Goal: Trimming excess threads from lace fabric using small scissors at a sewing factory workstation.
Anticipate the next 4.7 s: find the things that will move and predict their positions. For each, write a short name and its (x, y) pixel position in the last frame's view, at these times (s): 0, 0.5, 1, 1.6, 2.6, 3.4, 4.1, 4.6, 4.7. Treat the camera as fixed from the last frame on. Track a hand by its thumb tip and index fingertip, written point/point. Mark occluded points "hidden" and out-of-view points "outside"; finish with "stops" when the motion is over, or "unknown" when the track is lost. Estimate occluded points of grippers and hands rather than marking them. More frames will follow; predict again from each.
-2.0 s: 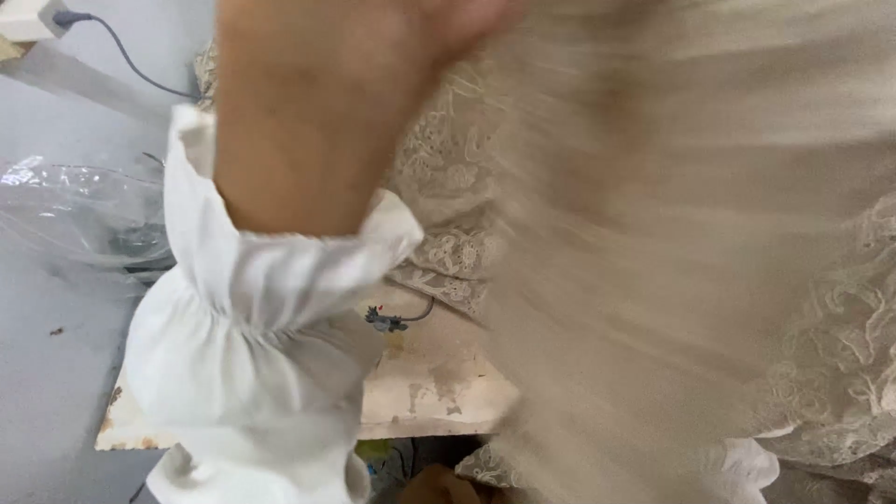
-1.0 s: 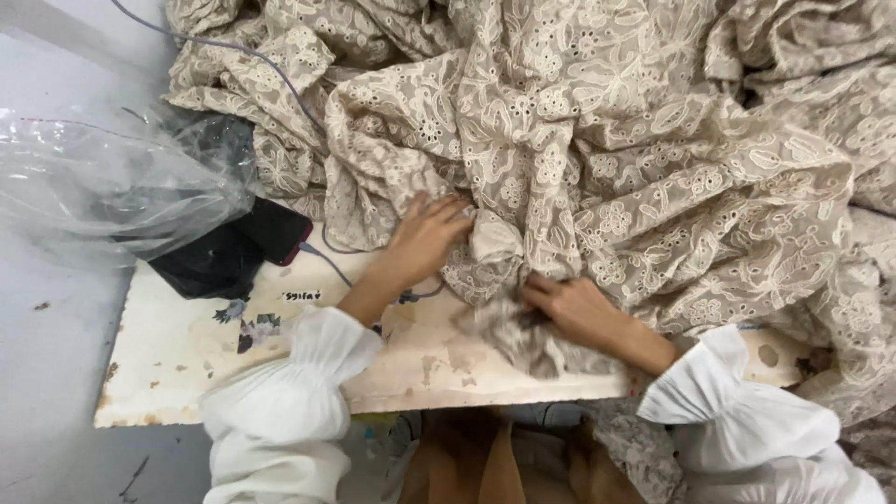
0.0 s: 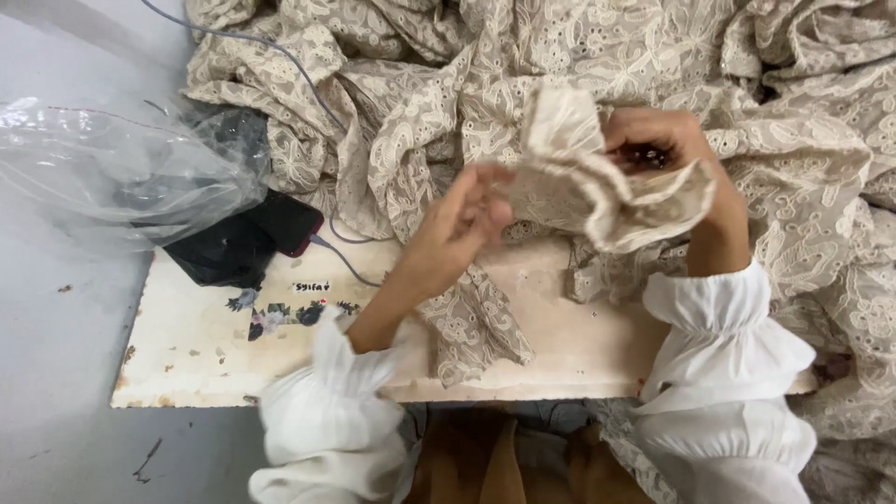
beige lace garment: (574, 175) (567, 129) (588, 132) (586, 151) (599, 147) (577, 140) (589, 153) stops
small black thread snips: (644, 157) (687, 146) (733, 133) (710, 179) (751, 188) (692, 192) (701, 192) (659, 181) (718, 182)
left hand: (504, 215)/(507, 176) (558, 146)/(540, 155) (518, 147)/(517, 137) (511, 156)/(490, 122) (562, 175)/(533, 148) (550, 172)/(520, 167) (559, 180)/(524, 174) (572, 189)/(536, 180) (566, 194)/(538, 189)
right hand: (627, 205)/(593, 169) (582, 207)/(577, 155) (702, 100)/(708, 84) (629, 182)/(630, 179) (661, 168)/(674, 147) (624, 173)/(616, 181) (664, 252)/(662, 174) (642, 183)/(666, 173) (660, 204)/(690, 162)

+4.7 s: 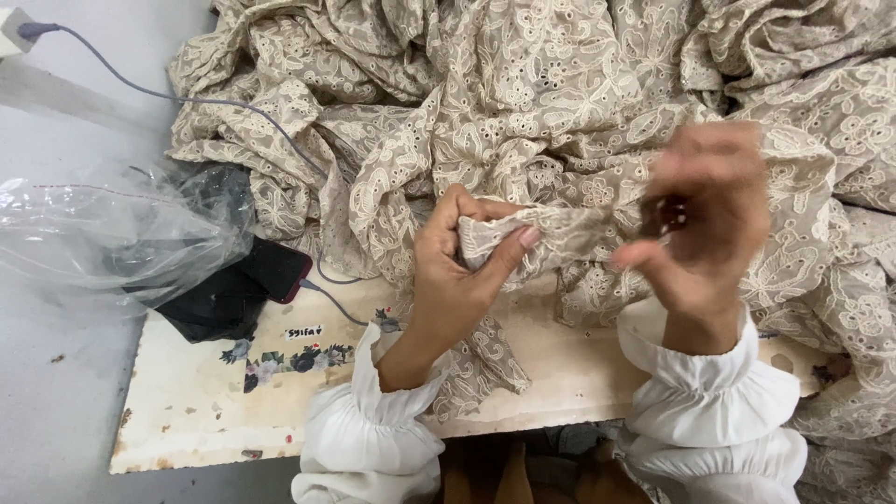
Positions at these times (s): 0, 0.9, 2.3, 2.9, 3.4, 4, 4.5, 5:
beige lace garment: (546, 189) (518, 157) (519, 166) (529, 156) (522, 153) (517, 155) (553, 158) (529, 229)
small black thread snips: (669, 214) (567, 249) (555, 218) (642, 175) (652, 170) (667, 129) (740, 124) (752, 216)
left hand: (528, 233)/(501, 230) (511, 199)/(504, 243) (504, 224)/(470, 279) (462, 187)/(462, 188) (385, 164)/(318, 151) (378, 143)/(392, 150) (390, 182)/(415, 134) (420, 288)/(425, 260)
right hand: (618, 238)/(641, 196) (545, 190)/(541, 199) (539, 232)/(563, 204) (593, 148)/(595, 152) (648, 131)/(649, 128) (649, 113)/(636, 131) (719, 98)/(696, 103) (721, 227)/(687, 232)

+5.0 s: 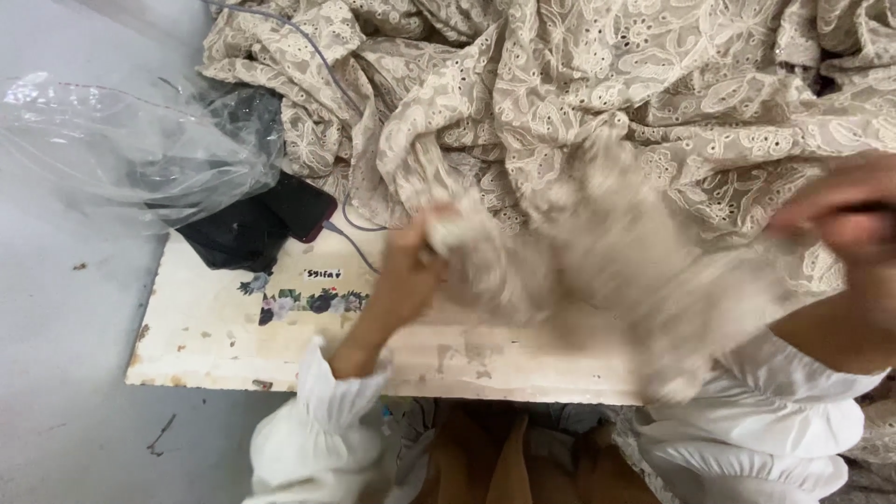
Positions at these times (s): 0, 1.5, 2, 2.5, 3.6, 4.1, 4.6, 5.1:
beige lace garment: (588, 196) (604, 111) (609, 127) (594, 130) (584, 151) (603, 154) (609, 156) (601, 147)
small black thread snips: (861, 213) (751, 179) (641, 220) (655, 204) (654, 192) (737, 180) (718, 195) (654, 184)
left hand: (456, 244)/(465, 215) (494, 142)/(485, 103) (515, 140)/(525, 158) (546, 161)/(533, 170) (549, 157)/(541, 169) (583, 170)/(585, 187) (601, 186)/(603, 179) (599, 172)/(596, 164)
right hand: (822, 220)/(769, 222) (654, 181)/(712, 120) (618, 150)/(626, 154) (589, 168)/(598, 178) (623, 166)/(613, 169) (663, 186)/(677, 138) (643, 184)/(652, 213) (630, 195)/(648, 168)

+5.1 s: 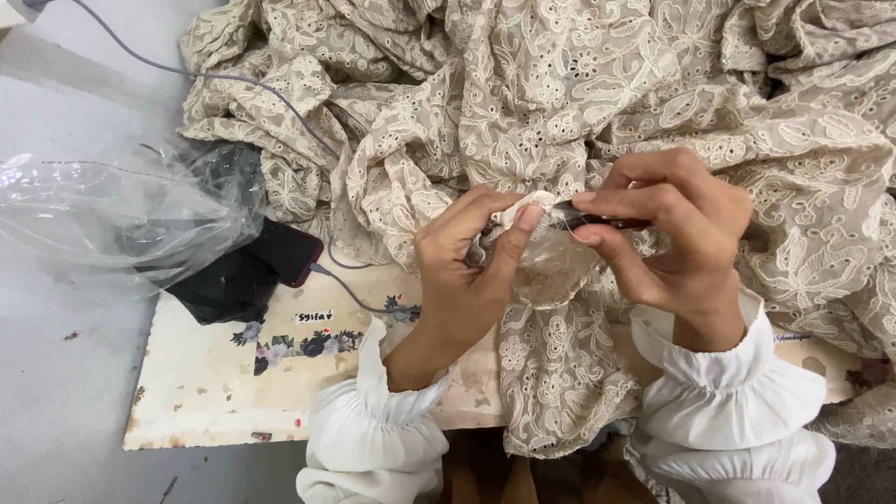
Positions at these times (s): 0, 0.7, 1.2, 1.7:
small black thread snips: (595, 217) (627, 238) (597, 212) (611, 214)
left hand: (539, 213)/(537, 204) (541, 219)/(552, 214) (530, 207)/(527, 238) (532, 208)/(535, 227)
right hand: (575, 229)/(588, 202) (564, 228)/(573, 211) (588, 217)/(606, 197) (602, 209)/(606, 218)

